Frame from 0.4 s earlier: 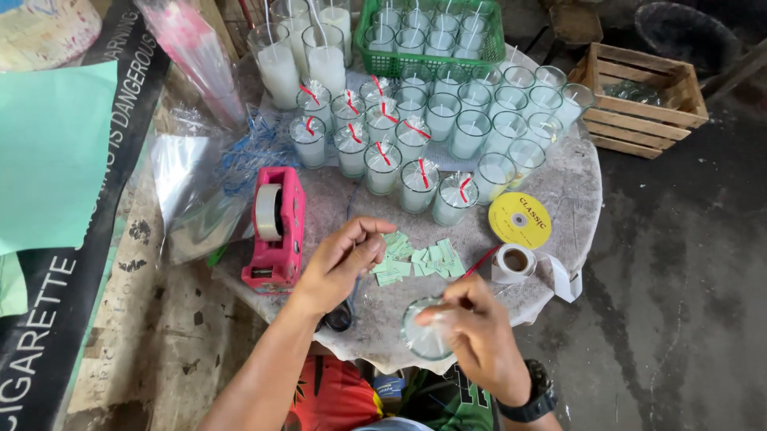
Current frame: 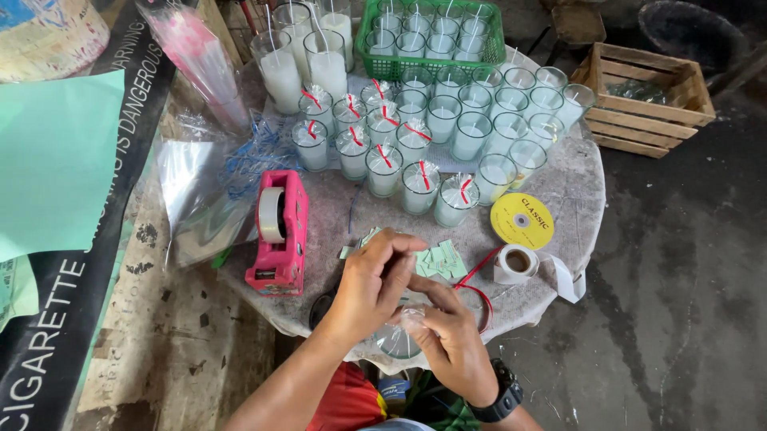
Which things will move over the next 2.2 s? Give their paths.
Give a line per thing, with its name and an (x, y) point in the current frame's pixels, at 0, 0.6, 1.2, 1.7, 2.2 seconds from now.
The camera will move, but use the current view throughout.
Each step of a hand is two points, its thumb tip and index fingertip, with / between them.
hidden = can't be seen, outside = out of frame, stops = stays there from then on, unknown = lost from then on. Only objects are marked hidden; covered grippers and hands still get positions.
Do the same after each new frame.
white glass candle in clear plastic wrap: (400, 334) (422, 331) (424, 328) (415, 305) (397, 332)
thin blue twist tie: (373, 294) (400, 302) (450, 292) (407, 273) hidden
left hand: (408, 256)/(422, 248) (403, 286)/(401, 272) (427, 281)/(419, 284) (395, 269)/(382, 276) (433, 343)/(444, 352)
right hand: (406, 320)/(389, 319) (433, 310)/(413, 317) (429, 313)/(416, 310) (438, 287)/(430, 300) (462, 299)/(451, 311)

